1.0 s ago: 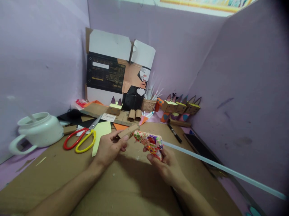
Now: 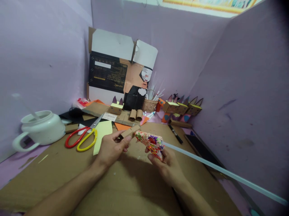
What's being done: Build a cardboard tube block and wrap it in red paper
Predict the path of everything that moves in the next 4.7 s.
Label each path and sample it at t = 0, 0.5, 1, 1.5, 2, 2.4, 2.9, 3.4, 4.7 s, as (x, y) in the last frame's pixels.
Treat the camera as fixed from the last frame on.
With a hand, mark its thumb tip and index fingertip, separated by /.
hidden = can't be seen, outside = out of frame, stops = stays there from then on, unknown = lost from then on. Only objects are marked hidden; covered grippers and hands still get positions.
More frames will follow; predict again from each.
floral hot glue gun: (152, 142) (152, 142) (152, 142) (153, 141) (151, 142) (151, 142) (150, 143) (156, 132) (145, 131)
brown cardboard tube: (130, 133) (129, 135) (129, 135) (130, 132) (130, 134) (130, 132) (130, 132) (126, 128) (141, 144)
left hand: (133, 136)/(131, 134) (133, 140)/(130, 132) (133, 141)/(130, 132) (125, 133)/(128, 134) (130, 135)/(129, 138) (129, 134)/(129, 137) (125, 133)/(128, 136) (120, 130)/(124, 131) (137, 147)/(133, 147)
right hand: (148, 154)/(147, 152) (149, 154)/(148, 152) (149, 153)/(148, 152) (149, 152)/(147, 152) (146, 154)/(146, 152) (146, 154)/(146, 153) (145, 154)/(147, 154) (154, 142)/(153, 138) (149, 145)/(149, 150)

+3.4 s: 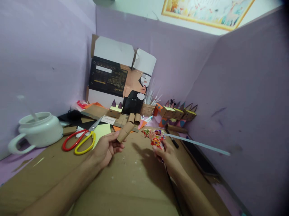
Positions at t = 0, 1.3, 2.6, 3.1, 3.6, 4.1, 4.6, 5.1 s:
floral hot glue gun: (154, 136) (144, 135) stops
brown cardboard tube: (126, 132) (140, 147) (140, 146) (140, 148) (139, 150) (139, 150) (141, 147) (143, 146)
left hand: (120, 133)/(123, 134) (136, 150)/(132, 150) (137, 150)/(141, 150) (137, 147)/(137, 152) (138, 152)/(137, 152) (138, 154)/(139, 151) (138, 153)/(141, 147) (138, 152)/(140, 149)
right hand: (152, 146)/(151, 142) (147, 148)/(147, 154) (146, 151)/(142, 151) (143, 152)/(141, 153) (143, 154)/(141, 160) (143, 155)/(139, 159) (145, 152)/(141, 149) (146, 152)/(143, 148)

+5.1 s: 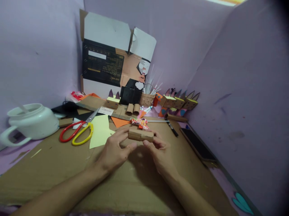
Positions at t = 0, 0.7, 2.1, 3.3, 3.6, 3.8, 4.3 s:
brown cardboard tube: (141, 135) (139, 138) (137, 139) (140, 134) (136, 137) (136, 139) (136, 140)
left hand: (136, 141)/(138, 138) (135, 141)/(137, 139) (135, 142)/(136, 138) (134, 137)/(138, 132) (133, 137)/(135, 135) (135, 140)/(136, 137) (134, 141)/(135, 139)
right hand: (144, 141)/(141, 137) (142, 140)/(139, 142) (140, 143)/(137, 145) (144, 139)/(142, 139) (141, 142)/(141, 148) (141, 143)/(143, 151) (141, 144)/(142, 152)

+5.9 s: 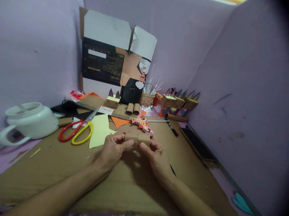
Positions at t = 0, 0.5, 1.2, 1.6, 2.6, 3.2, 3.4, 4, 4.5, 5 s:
brown cardboard tube: (137, 139) (139, 138) (139, 140) (138, 141) (141, 139) (143, 136) (147, 134) (143, 138) (140, 146) (136, 138)
left hand: (135, 142)/(135, 141) (137, 144)/(138, 144) (137, 140)/(137, 143) (137, 144)/(139, 141) (138, 144)/(142, 140) (135, 137)/(131, 126) (124, 126)/(129, 125) (124, 131)/(117, 136) (132, 133)/(126, 139) (144, 149)/(141, 135)
right hand: (140, 143)/(136, 143) (143, 139)/(138, 138) (142, 140)/(138, 141) (141, 141)/(137, 141) (147, 136)/(144, 136) (144, 140)/(149, 138) (150, 135)/(158, 131) (147, 136)/(151, 129) (144, 138)/(144, 132) (139, 144)/(141, 129)

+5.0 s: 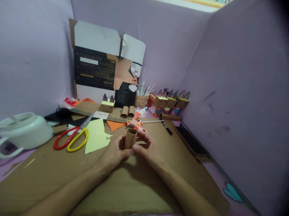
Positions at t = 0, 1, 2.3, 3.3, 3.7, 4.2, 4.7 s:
brown cardboard tube: (130, 140) (132, 138) (133, 147) (134, 136) (128, 147) (131, 150) (132, 151)
left hand: (138, 150)/(135, 136) (136, 146)/(136, 136) (128, 137)/(129, 153) (123, 130)/(123, 134) (123, 132)/(126, 140) (126, 136)/(130, 146) (128, 139)/(131, 148)
right hand: (133, 145)/(134, 131) (131, 149)/(130, 133) (142, 136)/(135, 142) (143, 138)/(141, 137) (134, 143)/(133, 139) (140, 136)/(132, 148) (141, 139)/(135, 151)

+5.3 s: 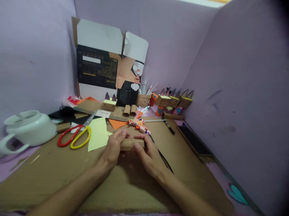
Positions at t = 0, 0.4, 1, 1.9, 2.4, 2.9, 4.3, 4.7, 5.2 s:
brown cardboard tube: (132, 144) (133, 148) (134, 151) (134, 140) (135, 142) stops
left hand: (129, 130)/(130, 137) (129, 134)/(131, 143) (130, 136)/(132, 145) (133, 133)/(133, 135) (132, 136)/(135, 133) (131, 133)/(132, 128) (137, 139)/(134, 143) (137, 141)/(137, 139) (138, 142)/(139, 142)
right hand: (136, 143)/(134, 139) (141, 137)/(136, 147) (141, 139)/(136, 148) (138, 134)/(137, 140) (140, 137)/(138, 142) (142, 132)/(138, 138) (139, 138)/(137, 143) (139, 140)/(134, 143) (139, 141)/(134, 141)

